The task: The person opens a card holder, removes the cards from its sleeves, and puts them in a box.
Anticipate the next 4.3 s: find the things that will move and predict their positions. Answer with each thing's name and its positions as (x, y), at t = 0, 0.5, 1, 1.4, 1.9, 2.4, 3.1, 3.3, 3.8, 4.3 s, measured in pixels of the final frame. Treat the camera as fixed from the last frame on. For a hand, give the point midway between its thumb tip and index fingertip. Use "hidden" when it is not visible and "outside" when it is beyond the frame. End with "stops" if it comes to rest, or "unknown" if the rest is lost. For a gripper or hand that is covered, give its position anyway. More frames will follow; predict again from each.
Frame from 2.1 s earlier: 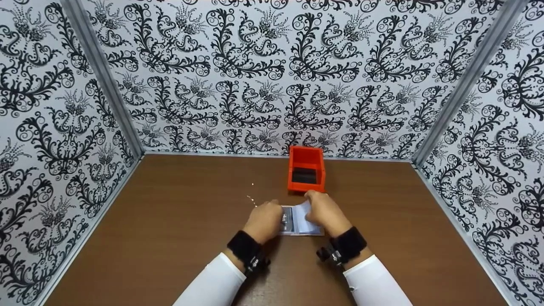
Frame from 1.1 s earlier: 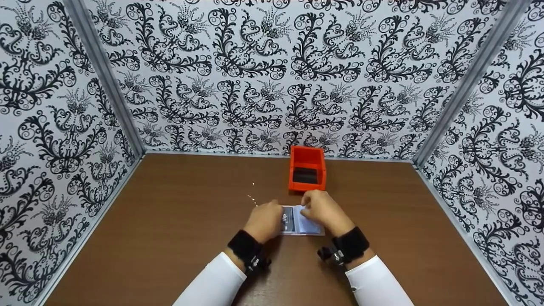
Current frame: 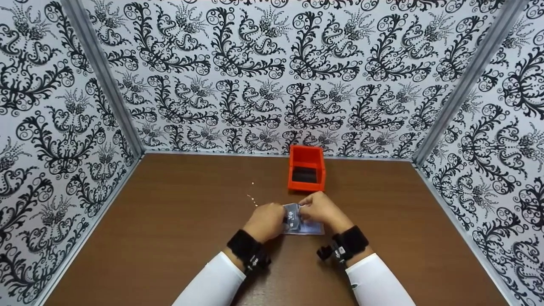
black VIP card: (292, 217) (291, 217) (294, 216) (296, 215) (306, 204) (306, 188) (303, 175) stops
right hand: (300, 213) (298, 216) (298, 215) (302, 214) (310, 204) (312, 190) (310, 179) (309, 182) (309, 186) (305, 185)

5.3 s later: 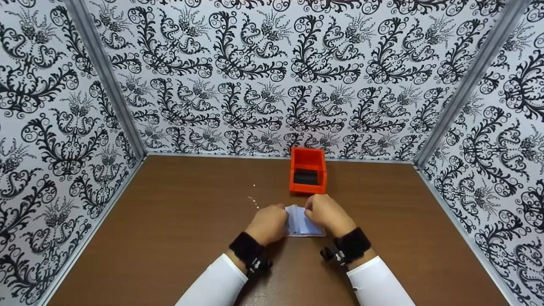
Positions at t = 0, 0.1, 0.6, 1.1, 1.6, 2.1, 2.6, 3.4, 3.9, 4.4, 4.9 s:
right hand: (307, 214) (308, 215) (308, 215) (308, 215) (308, 214) (301, 218) (299, 226) (309, 216) (314, 215) (317, 220) (302, 220)

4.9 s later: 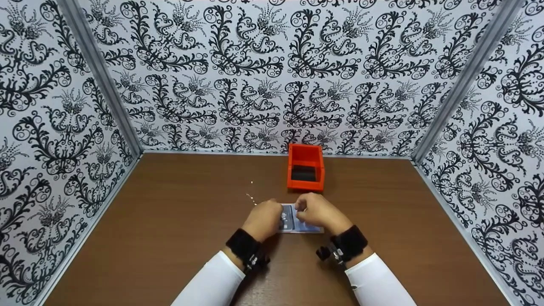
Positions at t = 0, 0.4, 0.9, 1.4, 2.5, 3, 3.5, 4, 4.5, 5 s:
black VIP card: (286, 218) (291, 217) (291, 216) (291, 216) (293, 216) (298, 213) (304, 203) (302, 179) (300, 173) (298, 174)
right hand: (300, 216) (301, 212) (300, 213) (301, 214) (297, 217) (307, 213) (310, 206) (309, 184) (308, 178) (309, 184)

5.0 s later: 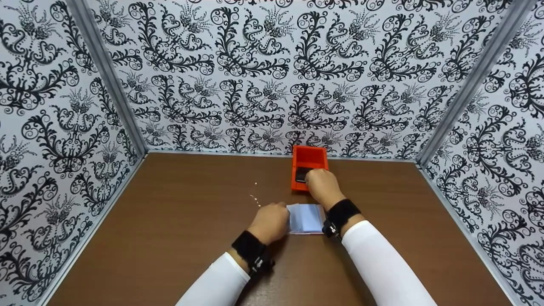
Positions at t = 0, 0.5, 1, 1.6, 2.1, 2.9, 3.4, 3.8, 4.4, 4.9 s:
right hand: (313, 186) (309, 188) (304, 185) (309, 196) (307, 213) (307, 215) (308, 215) (306, 214) (300, 220) (310, 211)

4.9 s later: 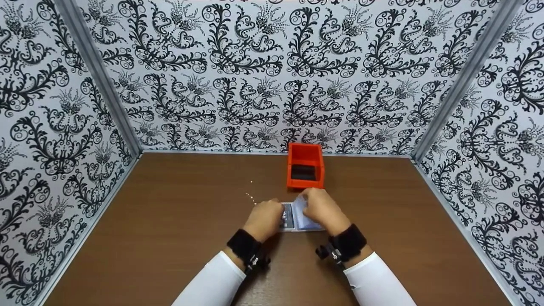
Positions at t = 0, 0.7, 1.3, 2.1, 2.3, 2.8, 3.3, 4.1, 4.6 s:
black VIP card: (287, 217) (287, 216) (287, 216) (290, 214) (291, 213) (291, 213) (293, 213) (296, 211) (306, 198)
right hand: (306, 208) (313, 207) (300, 206) (300, 210) (300, 209) (299, 210) (298, 212) (303, 212) (312, 197)

